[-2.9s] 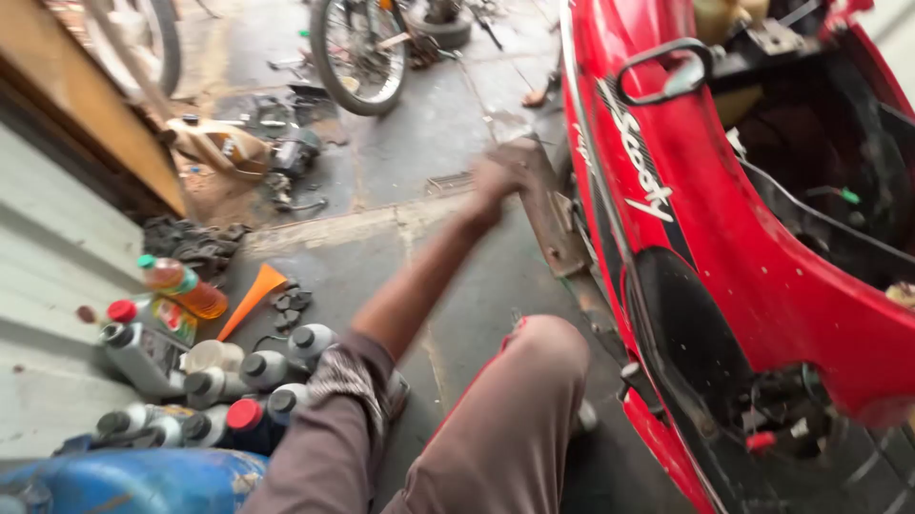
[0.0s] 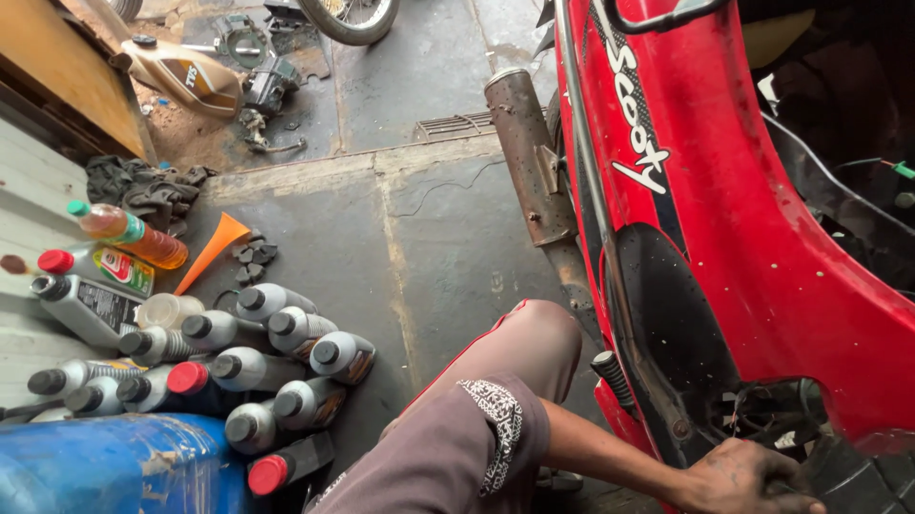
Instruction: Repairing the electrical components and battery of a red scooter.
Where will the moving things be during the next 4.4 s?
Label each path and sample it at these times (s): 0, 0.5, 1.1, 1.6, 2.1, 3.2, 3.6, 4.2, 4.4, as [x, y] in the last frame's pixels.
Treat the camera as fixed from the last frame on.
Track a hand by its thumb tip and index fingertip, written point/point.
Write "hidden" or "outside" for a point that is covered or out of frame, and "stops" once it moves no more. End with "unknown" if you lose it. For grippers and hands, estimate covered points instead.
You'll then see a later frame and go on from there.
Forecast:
thin green wire: hidden hidden hidden [802, 509] [804, 488] [818, 472] [811, 466] [815, 503] outside
left hand: [812, 511]/[791, 502] outside/[779, 513] outside outside/[805, 511] [820, 499]/[803, 493] [819, 485]/[805, 476] [821, 479]/[806, 473] [816, 513]/[807, 502] outside

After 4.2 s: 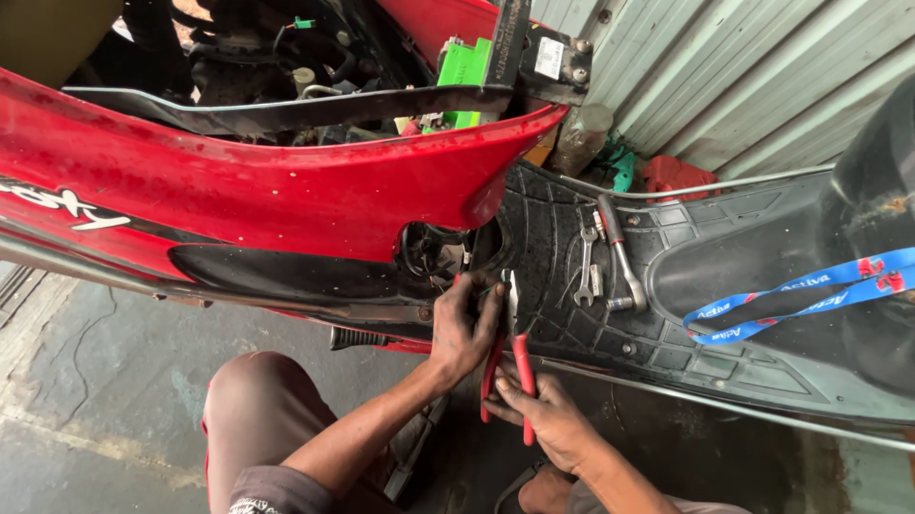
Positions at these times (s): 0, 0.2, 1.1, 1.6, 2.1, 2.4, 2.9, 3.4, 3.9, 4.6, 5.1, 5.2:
red-handled pliers: [510, 347] [515, 341] [562, 313] [541, 320] [525, 332] [527, 329] [536, 323] [537, 324] [526, 325] [525, 328] [518, 336] [533, 343]
left hand: [499, 290]/[493, 288] [506, 298]/[503, 297] [513, 291]/[509, 292] [497, 279]/[499, 278] [501, 283]/[499, 273] [505, 293]/[503, 275] [507, 292]/[504, 281] [502, 291]/[500, 283] [502, 295]/[501, 285] [504, 296]/[502, 286] [500, 288]/[498, 308] [505, 291]/[499, 320]
right hand: [504, 384]/[491, 378] [510, 371]/[497, 374] [554, 332]/[536, 328] [535, 358]/[520, 336] [521, 366]/[511, 346] [521, 361]/[511, 350] [534, 350]/[522, 351] [531, 356]/[521, 339] [518, 362]/[510, 343] [523, 357]/[513, 370] [510, 385]/[509, 360] [521, 390]/[517, 363]

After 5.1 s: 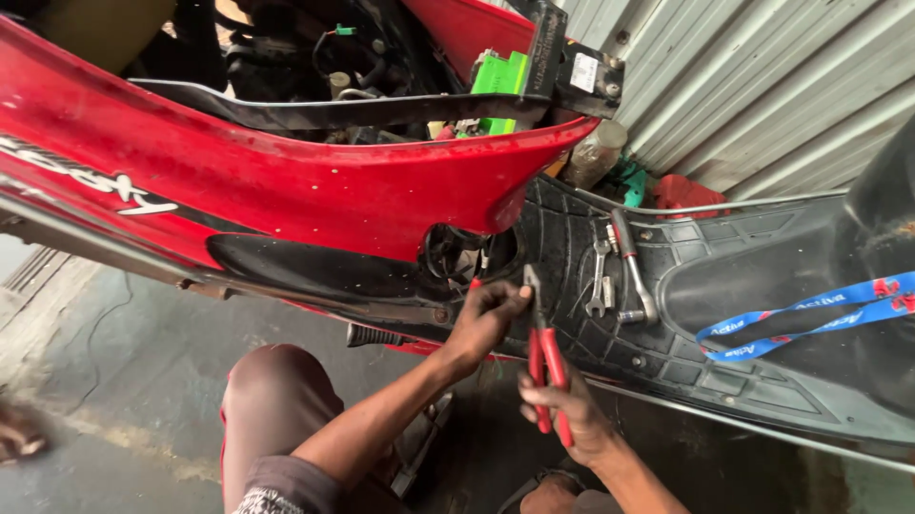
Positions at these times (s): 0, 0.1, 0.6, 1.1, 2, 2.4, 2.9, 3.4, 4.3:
red-handled pliers: [542, 340] [557, 347] [558, 368] [527, 367] [524, 395] [585, 347] [592, 346] [570, 356] [551, 363]
thin green wire: [520, 290] hidden hidden hidden hidden [543, 262] [553, 267] [563, 271] [540, 289]
left hand: [526, 292]/[523, 312] [531, 296]/[523, 324] [511, 276]/[549, 290] [509, 268]/[540, 292] [475, 239]/[507, 264] [502, 239]/[539, 240] [519, 250]/[549, 255] [551, 280]/[544, 310] [546, 317]/[529, 340]
right hand: [534, 388]/[531, 364] [544, 393]/[540, 367] [558, 390]/[538, 375] [514, 369]/[525, 387] [534, 384]/[527, 386] [571, 342]/[569, 319] [578, 348]/[575, 332] [561, 368]/[548, 364] [545, 381]/[536, 386]

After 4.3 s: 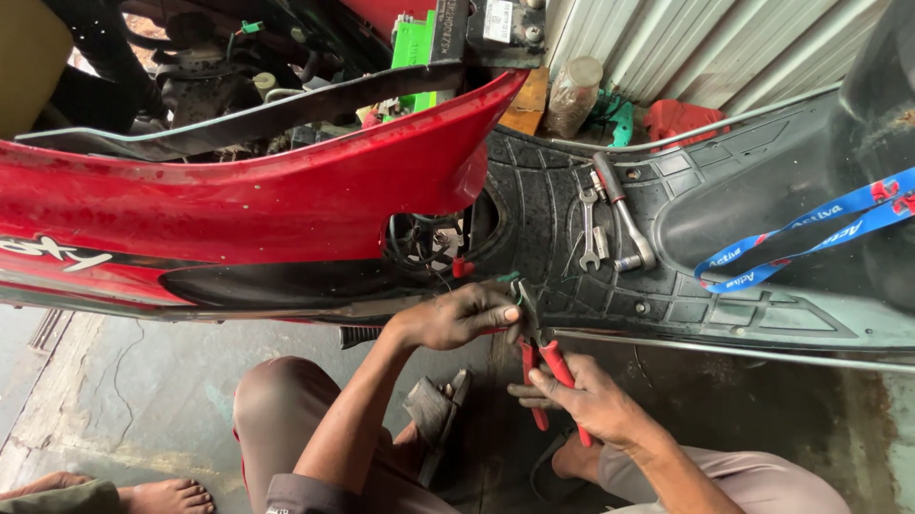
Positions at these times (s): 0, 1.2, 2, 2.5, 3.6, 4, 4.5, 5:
red-handled pliers: [539, 351] [539, 345] [569, 361] [546, 372] [505, 408] [498, 410] [533, 347] [596, 281]
thin green wire: [508, 281] [511, 305] hidden hidden hidden hidden [464, 297] [497, 295]
left hand: [517, 313]/[507, 337] [516, 316]/[492, 351] [522, 273]/[554, 292] [513, 274]/[545, 267] [488, 263]/[521, 272] [475, 260]/[511, 269] [410, 233]/[454, 233] [424, 234]/[456, 231]
right hand: [534, 374]/[528, 378] [534, 362]/[538, 367] [559, 331]/[541, 337] [534, 350]/[537, 362] [517, 322]/[505, 354] [515, 325]/[501, 351] [543, 297]/[544, 301] [581, 271]/[603, 263]

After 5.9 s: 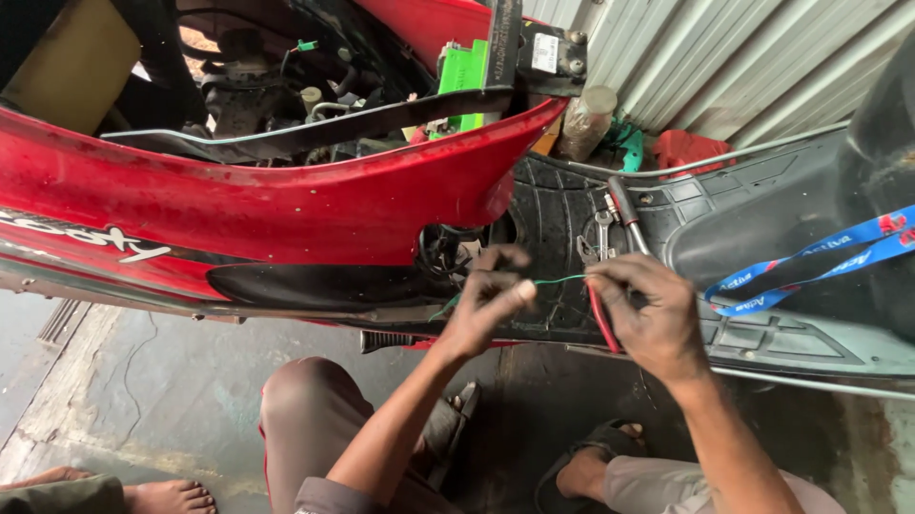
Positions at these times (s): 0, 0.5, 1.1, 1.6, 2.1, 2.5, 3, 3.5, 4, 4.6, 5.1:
thin green wire: [555, 280] [559, 304] [548, 304] [551, 301] [550, 303] [547, 305] [563, 312] [557, 312] [551, 306] [576, 310] [560, 305]
left hand: [527, 290]/[534, 293] [547, 297]/[553, 283] [536, 312]/[523, 305] [545, 317]/[556, 298] [541, 314]/[520, 308] [548, 341]/[549, 273] [556, 330]/[552, 318] [554, 327]/[524, 319] [566, 332]/[536, 306] [565, 325]/[562, 318] [543, 321]/[534, 318]
right hand: [589, 282]/[589, 272] [579, 309]/[577, 296] [571, 308]/[569, 293] [575, 307]/[573, 292] [574, 303]/[579, 291] [582, 304]/[584, 292] [594, 302]/[597, 290] [585, 306]/[597, 302] [592, 287]/[606, 289] [607, 278]/[624, 280] [595, 280]/[610, 299]

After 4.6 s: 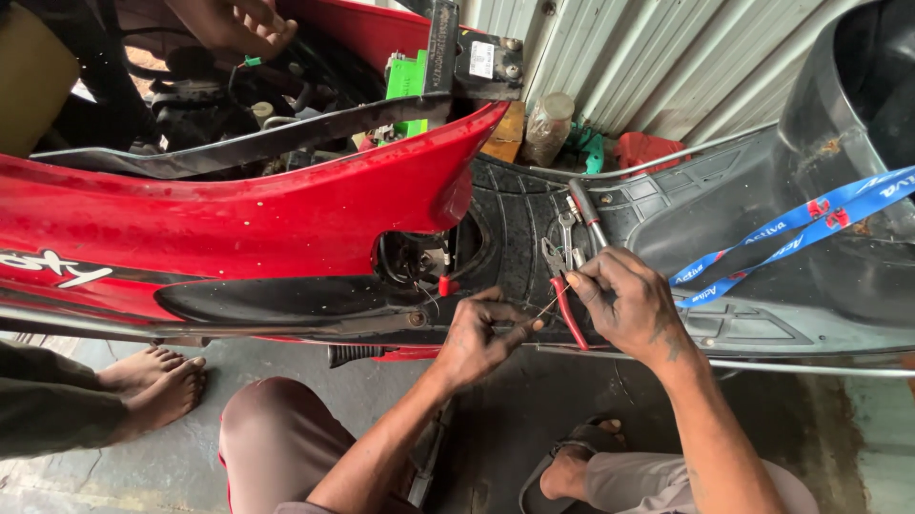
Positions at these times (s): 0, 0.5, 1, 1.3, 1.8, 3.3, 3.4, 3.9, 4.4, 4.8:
thin green wire: [543, 311] [530, 308] [515, 302] [505, 294] [540, 306] [531, 330] [532, 336] [539, 340] stops
left hand: [534, 327]/[531, 320] [515, 324]/[505, 322] [521, 311]/[509, 316] [515, 308]/[508, 313] [498, 305]/[502, 290] [511, 301]/[516, 281] [510, 300]/[511, 279] [507, 300]/[511, 280] stops
right hand: [570, 277]/[586, 279] [561, 281]/[577, 299] [620, 248]/[588, 282] [522, 303]/[521, 288] [580, 265]/[577, 259] [555, 290]/[548, 282] [552, 292]/[547, 287] [548, 289]/[539, 288] stops

